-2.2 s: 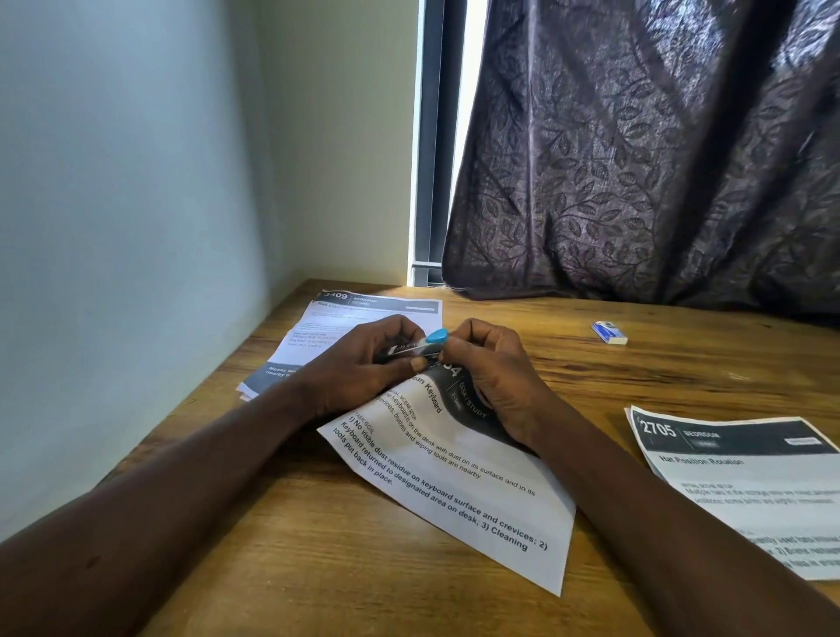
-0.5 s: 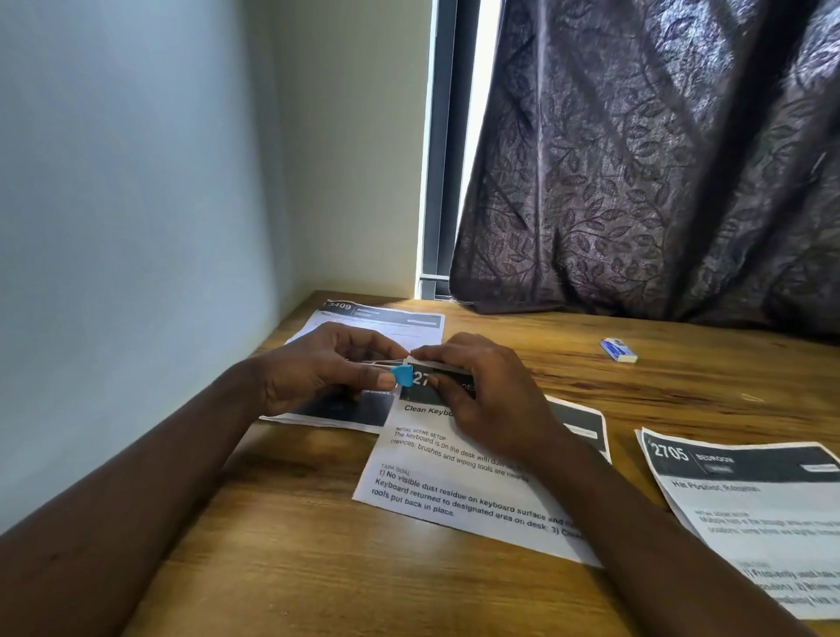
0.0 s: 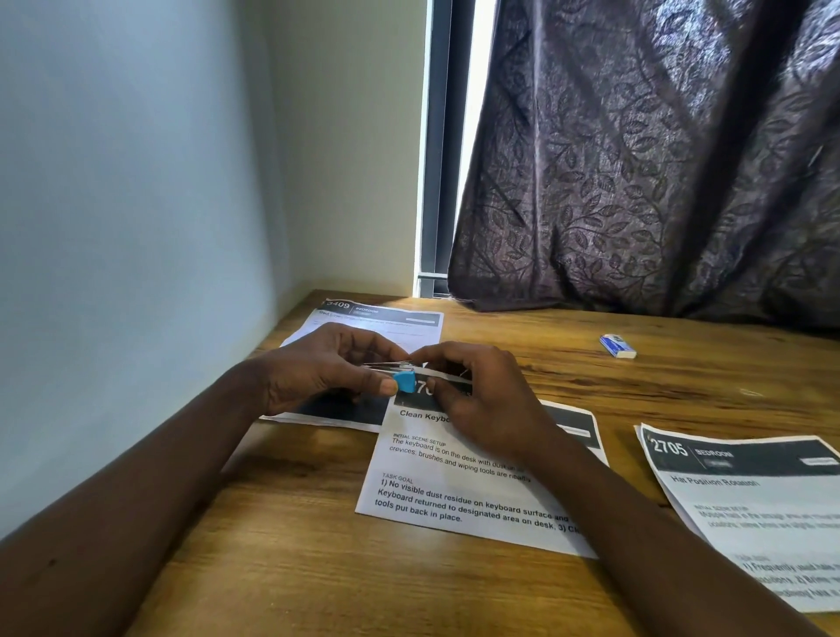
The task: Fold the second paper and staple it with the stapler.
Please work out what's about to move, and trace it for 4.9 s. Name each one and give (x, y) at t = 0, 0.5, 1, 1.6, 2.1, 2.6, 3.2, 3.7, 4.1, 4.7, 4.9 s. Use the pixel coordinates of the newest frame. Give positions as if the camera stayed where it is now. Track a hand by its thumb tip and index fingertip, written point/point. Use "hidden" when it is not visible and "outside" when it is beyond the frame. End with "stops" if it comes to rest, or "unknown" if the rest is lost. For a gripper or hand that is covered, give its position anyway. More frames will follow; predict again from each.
small metal stapler with blue tips: (391, 373) (394, 376) (396, 375) (392, 376) (387, 362) (409, 346) (406, 363) (387, 353) (411, 345) (371, 333) (369, 321)
left hand: (398, 387)/(405, 370) (400, 393)/(403, 375) (404, 391)/(403, 374) (405, 387)/(400, 375) (394, 338)/(400, 369) (407, 354)/(417, 349) (409, 359)/(424, 373) (393, 326)/(408, 332) (419, 352)/(413, 356) (377, 338)/(385, 335) (372, 331)/(385, 323)
right hand: (425, 381)/(410, 352) (426, 374)/(417, 353) (429, 367)/(417, 358) (410, 391)/(407, 364) (421, 375)/(413, 361) (420, 360)/(436, 328) (410, 376)/(426, 351) (405, 380)/(424, 362) (429, 374)/(436, 348) (412, 383)/(430, 379) (402, 395)/(421, 383)

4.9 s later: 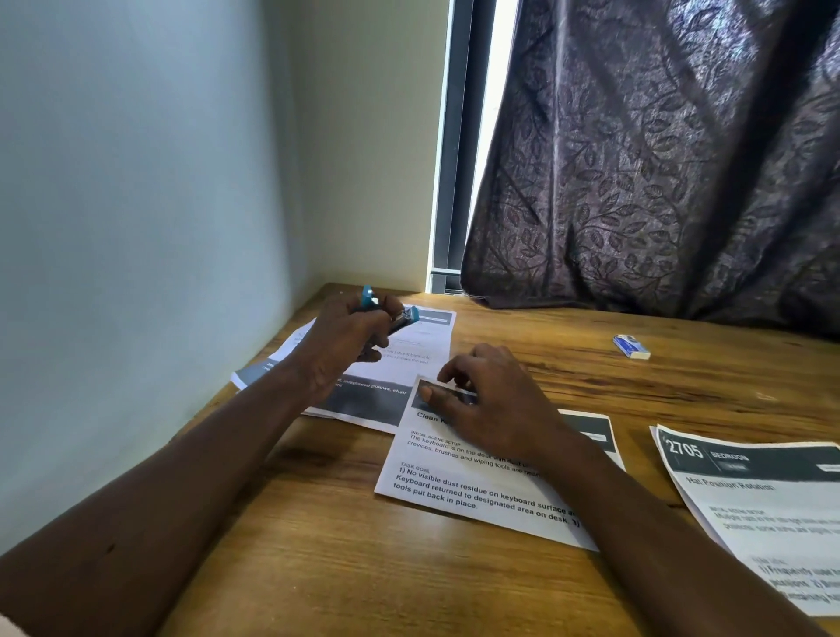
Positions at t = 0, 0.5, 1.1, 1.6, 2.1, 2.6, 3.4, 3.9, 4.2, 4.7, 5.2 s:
small metal stapler with blue tips: (387, 314) (392, 324) (416, 359) (412, 368) (408, 338) (409, 339) (428, 371) (425, 368) (424, 368) (420, 361) (402, 363)
printed paper 2764 Clean Keyboard: (496, 464) (501, 455) (502, 452) (504, 452) (511, 451) (510, 451) (507, 454) (500, 457) (494, 456) (487, 466) (492, 465)
left hand: (390, 324)/(403, 317) (393, 311)/(412, 308) (444, 366)/(445, 351) (424, 393)/(422, 365) (419, 357)/(418, 338) (418, 348)/(413, 351) (432, 383)/(436, 362) (432, 372)/(432, 369) (438, 374)/(435, 368) (431, 367)/(432, 363) (414, 372)/(402, 351)
right hand: (419, 388)/(437, 378) (441, 380)/(449, 372) (452, 358)/(439, 350) (445, 359)/(444, 348) (458, 354)/(451, 339) (460, 354)/(451, 340) (459, 357)/(446, 343) (458, 361)/(439, 335) (442, 358)/(438, 333) (438, 378)/(440, 346) (462, 369)/(450, 361)

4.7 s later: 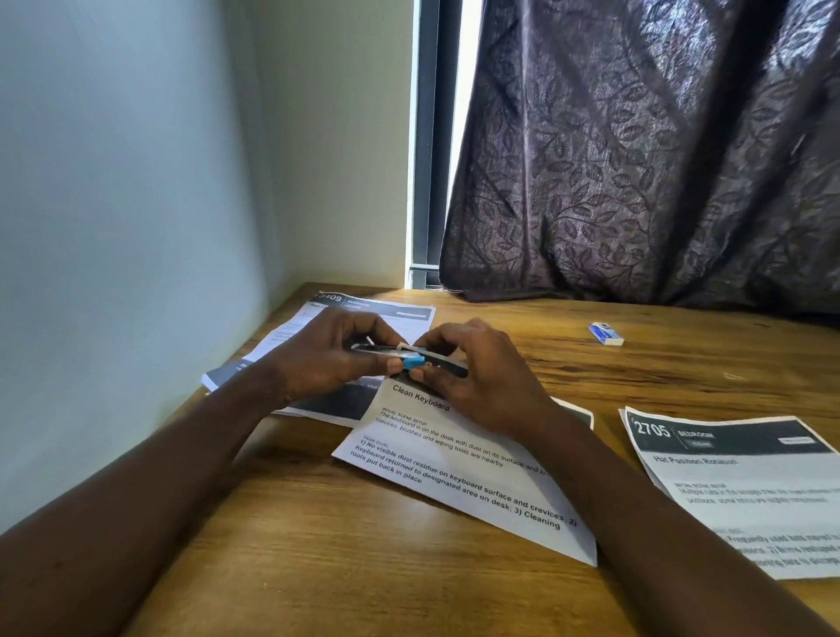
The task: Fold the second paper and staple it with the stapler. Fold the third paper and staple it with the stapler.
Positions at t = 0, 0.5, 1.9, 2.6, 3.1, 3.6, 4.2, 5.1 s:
small metal stapler with blue tips: (392, 355) (377, 358) (377, 370) (377, 370) (377, 370) (377, 370) (357, 350) (375, 416)
printed paper 2764 Clean Keyboard: (466, 456) (471, 456) (732, 465) (730, 472) (753, 481) (738, 477) stops
printed paper 3409 Bed Linen: (302, 331) (302, 331) (302, 331) (302, 331) (302, 331) (302, 331) (354, 343) (357, 340)
left hand: (403, 360)/(405, 356) (389, 366)/(377, 347) (656, 425)/(648, 393) (803, 605)/(792, 527) (784, 537)/(736, 455) (394, 364)/(373, 321) (374, 350)/(357, 347) (407, 388)/(393, 393)
right hand: (411, 371)/(413, 339) (436, 362)/(424, 354) outside outside outside (480, 344)/(476, 343) (410, 344)/(419, 338) (417, 336)/(427, 336)

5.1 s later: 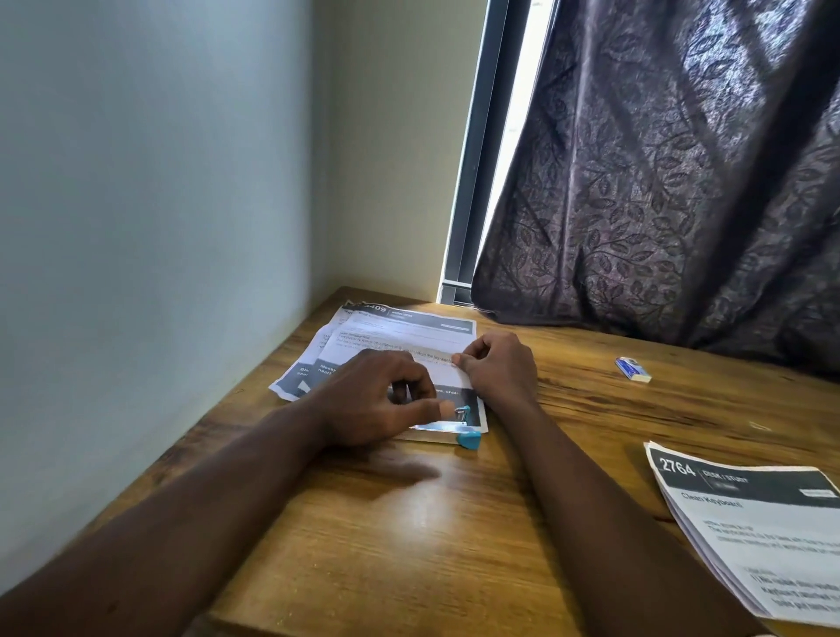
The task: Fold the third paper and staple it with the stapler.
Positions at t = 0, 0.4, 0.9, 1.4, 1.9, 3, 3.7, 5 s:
small metal stapler with blue tips: (444, 428) (441, 423) (441, 423) (441, 423) (441, 423) (441, 423) (441, 423) (445, 320)
printed paper 3409 Bed Linen: (400, 352) (411, 357) (425, 327) (439, 337) (462, 296) (471, 390) (514, 400) (555, 389)
left hand: (452, 404)/(433, 407) (396, 339)/(392, 309) (415, 290)/(407, 277) (414, 303)/(411, 291) (396, 301)/(398, 299) (423, 335)/(429, 310) (428, 314)/(427, 304) (426, 309)/(443, 315)
right hand: (452, 354)/(462, 355) (461, 324)/(466, 323) (450, 297)/(449, 271) (470, 298)/(466, 288) (531, 299)/(530, 297) (485, 330)/(490, 294) (448, 326)/(453, 322) (492, 312)/(489, 307)

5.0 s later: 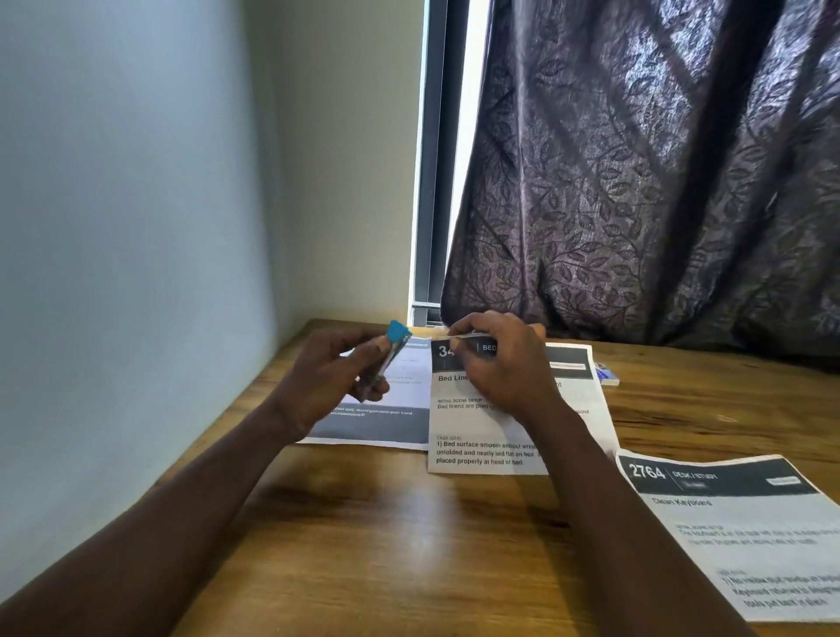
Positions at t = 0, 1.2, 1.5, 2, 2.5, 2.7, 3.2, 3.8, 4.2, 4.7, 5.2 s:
small metal stapler with blue tips: (382, 360) (387, 368) (386, 366) (385, 353) (373, 341) (374, 346) (378, 358) (388, 378) (387, 369) (397, 373) (388, 380)
printed paper 3409 Bed Linen: (512, 410) (497, 427) (492, 436) (440, 444) (439, 434) (468, 436) (496, 436) (493, 440) (493, 444) (487, 441) (485, 444)
left hand: (384, 339)/(402, 344) (403, 377)/(397, 368) (399, 384)/(394, 376) (398, 366)/(406, 354) (394, 341)/(392, 357) (404, 358)/(393, 356) (392, 360)/(380, 377) (399, 391)/(387, 381) (389, 349)/(400, 376) (395, 368)/(403, 386) (389, 368)/(396, 381)
right hand: (452, 335)/(449, 329) (425, 347)/(424, 341) (401, 359)/(407, 352) (397, 352)/(393, 352) (416, 320)/(405, 331) (448, 303)/(436, 346) (413, 337)/(436, 374) (406, 352)/(423, 372) (408, 347)/(422, 368) (414, 345)/(420, 364) (400, 353)/(414, 375)

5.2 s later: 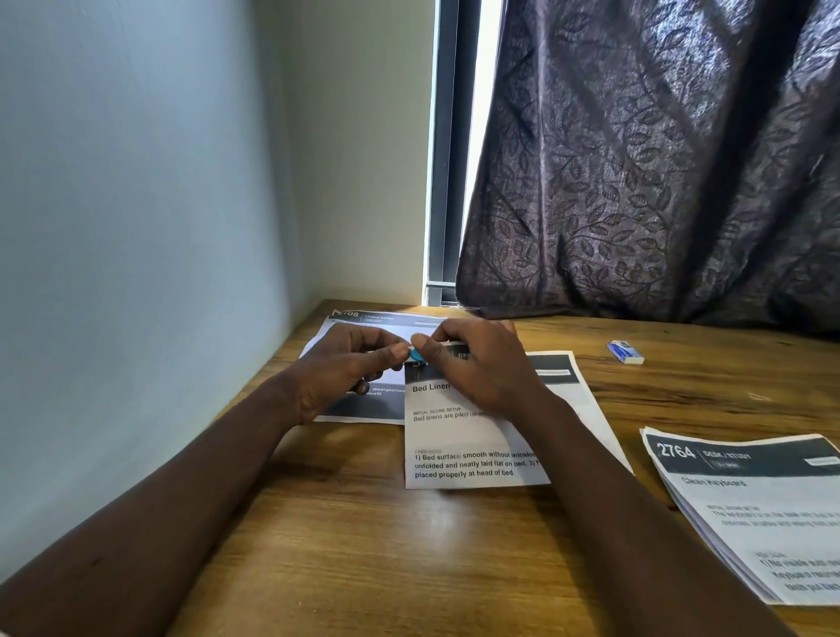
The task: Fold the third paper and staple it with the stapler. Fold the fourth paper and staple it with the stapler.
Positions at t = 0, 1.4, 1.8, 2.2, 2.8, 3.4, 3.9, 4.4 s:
small metal stapler with blue tips: (406, 357) hidden (406, 390) (406, 390) (406, 390) (406, 390) (400, 387) (421, 391)
printed paper 3409 Bed Linen: (505, 423) (506, 381) (589, 351) (706, 317) (728, 503) (729, 493) (810, 506) (810, 506)
printed paper with dark bands: (378, 394) (378, 394) (378, 394) (378, 394) (378, 394) (378, 394) (378, 394) (363, 347)
left hand: (405, 346)/(413, 359) (441, 344)/(442, 349) (615, 351)/(620, 342) (781, 321)/(782, 315) (798, 518)/(718, 423) outside/(719, 457) (424, 407)/(405, 368) (425, 401)/(421, 384)
right hand: (417, 329)/(431, 353) (487, 272)/(486, 257) outside outside outside outside (483, 347)/(491, 363) (455, 321)/(457, 316)

